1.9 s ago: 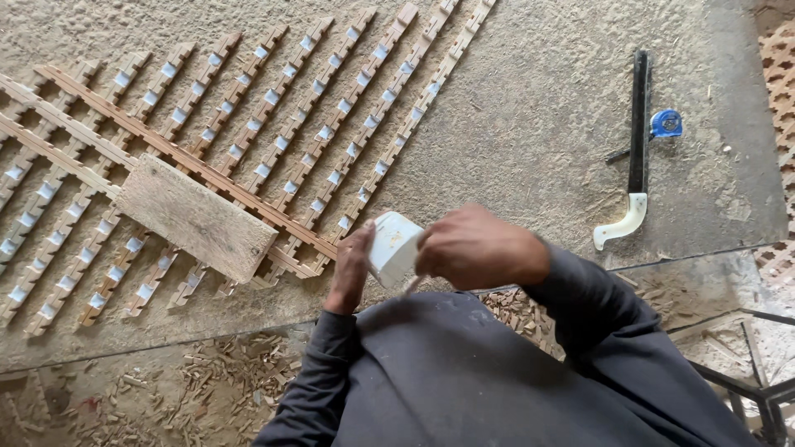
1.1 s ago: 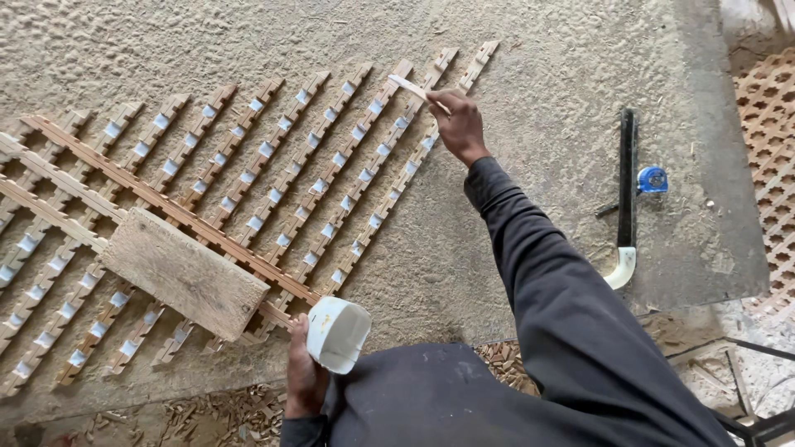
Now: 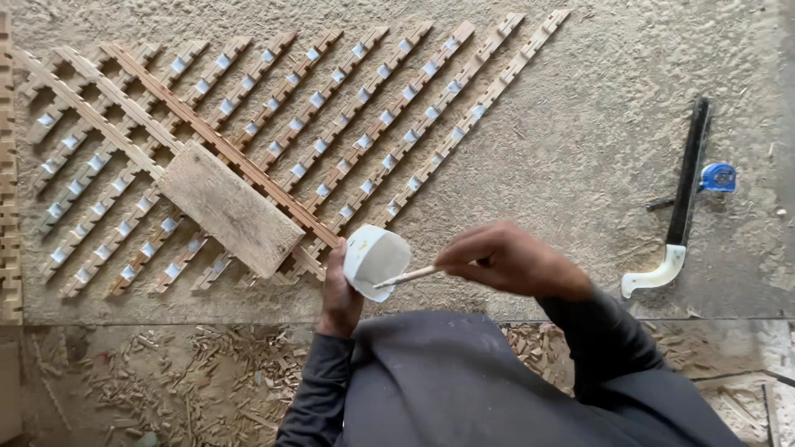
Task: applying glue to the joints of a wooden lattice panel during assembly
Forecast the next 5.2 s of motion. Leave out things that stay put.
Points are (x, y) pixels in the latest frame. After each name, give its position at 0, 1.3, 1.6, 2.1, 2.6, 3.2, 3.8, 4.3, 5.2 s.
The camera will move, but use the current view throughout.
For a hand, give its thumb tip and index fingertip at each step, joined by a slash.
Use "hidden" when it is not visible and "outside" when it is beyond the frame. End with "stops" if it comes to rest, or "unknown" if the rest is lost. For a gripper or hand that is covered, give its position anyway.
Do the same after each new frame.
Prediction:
white plastic glue container: (376, 262) (378, 278) (377, 278) (374, 274) (375, 275) (378, 277) (380, 273) (371, 277) (373, 269)
flat wooden glue spreader stick: (420, 272) (519, 121) (508, 75) (497, 78) (526, 88) (522, 100) (476, 230) (404, 280) (386, 298)
left hand: (338, 237)/(371, 231) (349, 254)/(370, 251) (340, 260)/(368, 253) (337, 254)/(364, 247) (336, 253)/(363, 242) (341, 256)/(367, 245) (343, 249)/(375, 242) (335, 259)/(365, 248) (340, 258)/(369, 248)
right hand: (446, 270)/(434, 271) (536, 129)/(530, 119) (518, 89)/(518, 81) (507, 110)/(507, 89) (538, 115)/(538, 98) (532, 126)/(530, 113) (514, 239)/(496, 226) (413, 296)/(411, 297) (393, 322)/(368, 319)

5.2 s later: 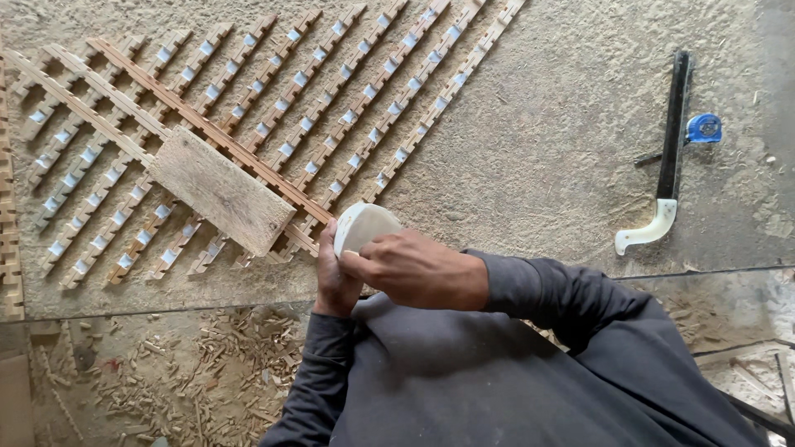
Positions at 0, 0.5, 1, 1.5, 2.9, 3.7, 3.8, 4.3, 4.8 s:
white plastic glue container: (365, 233) (357, 251) (371, 250) (376, 246) (371, 248) (365, 234) (361, 227) (360, 231) (361, 243)
flat wooden glue spreader stick: (375, 247) (366, 258) (390, 252) (394, 258) (496, 16) (507, 16) (511, 6) (410, 201) (388, 226)
left hand: (332, 224)/(360, 214) (321, 232)/(354, 218) (332, 227)/(366, 217) (337, 227)/(369, 215) (335, 226)/(360, 218) (325, 217)/(356, 204) (324, 216)/(354, 202) (313, 213)/(348, 193) (314, 225)/(348, 204)
right hand: (384, 271)/(358, 268) (395, 261)/(392, 274) (409, 244)/(410, 265) (410, 256)/(413, 266) (507, 34)/(506, 23) (523, 39)/(519, 28) (531, 38)/(523, 19) (445, 204)/(428, 200) (401, 239)/(405, 244)

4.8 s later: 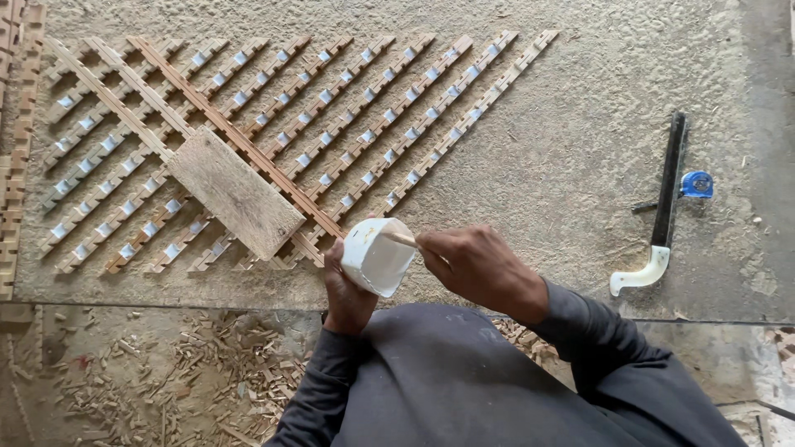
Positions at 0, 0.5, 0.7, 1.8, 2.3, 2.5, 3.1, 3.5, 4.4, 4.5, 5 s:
white plastic glue container: (378, 256) (375, 252) (373, 251) (355, 252) (364, 244) (364, 246) (365, 248) (363, 246) (383, 260) (387, 261) (401, 262)
flat wooden glue spreader stick: (410, 241) (397, 264) (395, 270) (548, 87) (537, 87) (535, 91) (537, 85) (517, 96) (408, 262) (407, 268) (422, 291)
left hand: (336, 233)/(368, 217) (332, 234)/(362, 213) (330, 235)/(360, 214) (319, 242)/(351, 222) (329, 234)/(360, 215) (329, 234)/(359, 215) (330, 236)/(359, 215) (327, 236)/(359, 214) (346, 242)/(375, 223) (351, 239)/(384, 223) (383, 244)/(402, 241)
right hand: (421, 254)/(424, 260) (411, 277)/(409, 282) (412, 282)/(418, 288) (568, 100)/(558, 91) (547, 105)/(548, 96) (539, 117)/(540, 101) (546, 108)/(546, 94) (535, 120)/(529, 106) (425, 271)/(428, 277) (423, 278)/(424, 282) (438, 311)/(441, 305)

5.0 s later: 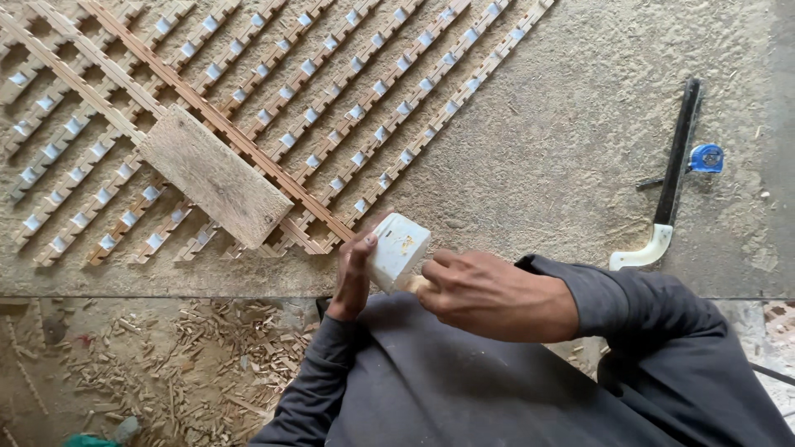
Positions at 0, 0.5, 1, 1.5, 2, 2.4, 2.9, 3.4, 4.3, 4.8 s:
white plastic glue container: (396, 251) (393, 243) (385, 241) (381, 251) (384, 244) (386, 244) (385, 243) (384, 242) (463, 224) (622, 124)
flat wooden glue spreader stick: (419, 284) (440, 256) (465, 223) (602, 14) (576, 8) (572, 17) outside outside (614, 99) (711, 183)
left hand: (377, 235)/(397, 227) (374, 223)/(392, 222) (369, 211)/(385, 214) (350, 230)/(372, 226) (354, 225)/(365, 226) (357, 221)/(375, 216) (358, 218)/(376, 213) (354, 222)/(372, 221) (446, 191)/(464, 205) (526, 200)/(524, 226)
right hand: (436, 305)/(439, 298) (426, 273)/(434, 268) (487, 227)/(486, 229) (607, 44)/(602, 36) (578, 43)/(582, 33) (576, 54)/(578, 52) (558, 27)/(559, 30) (523, 35)/(524, 43) (613, 130)/(604, 123) (676, 211)/(687, 205)

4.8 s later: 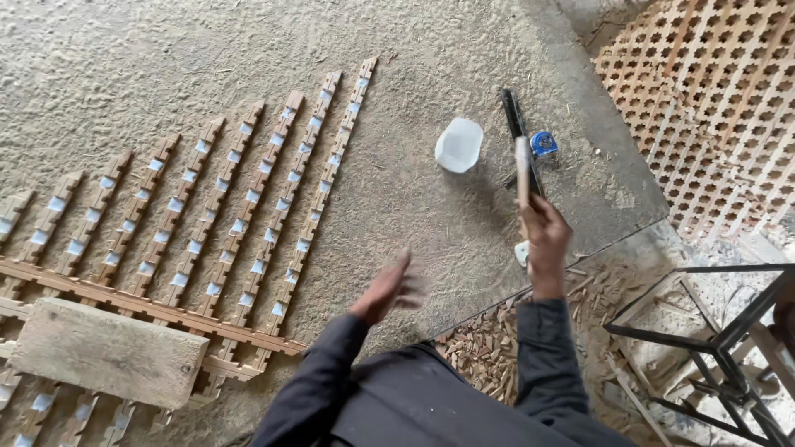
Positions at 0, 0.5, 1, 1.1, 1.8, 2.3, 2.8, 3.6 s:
flat wooden glue spreader stick: (523, 180) (465, 141) (445, 191) stops
short notched wooden strip: hidden hidden hidden hidden hidden hidden outside (127, 390)
left hand: (406, 246)/(422, 264) (256, 397)/(294, 373) outside outside outside outside outside (166, 425)/(163, 424)
right hand: (521, 204)/(529, 195) (477, 161)/(476, 162) (283, 263)/(276, 246) (235, 306)/(221, 288) (77, 425)/(69, 373) (80, 410)/(60, 366) (88, 408)/(73, 363) (519, 298)/(544, 284)

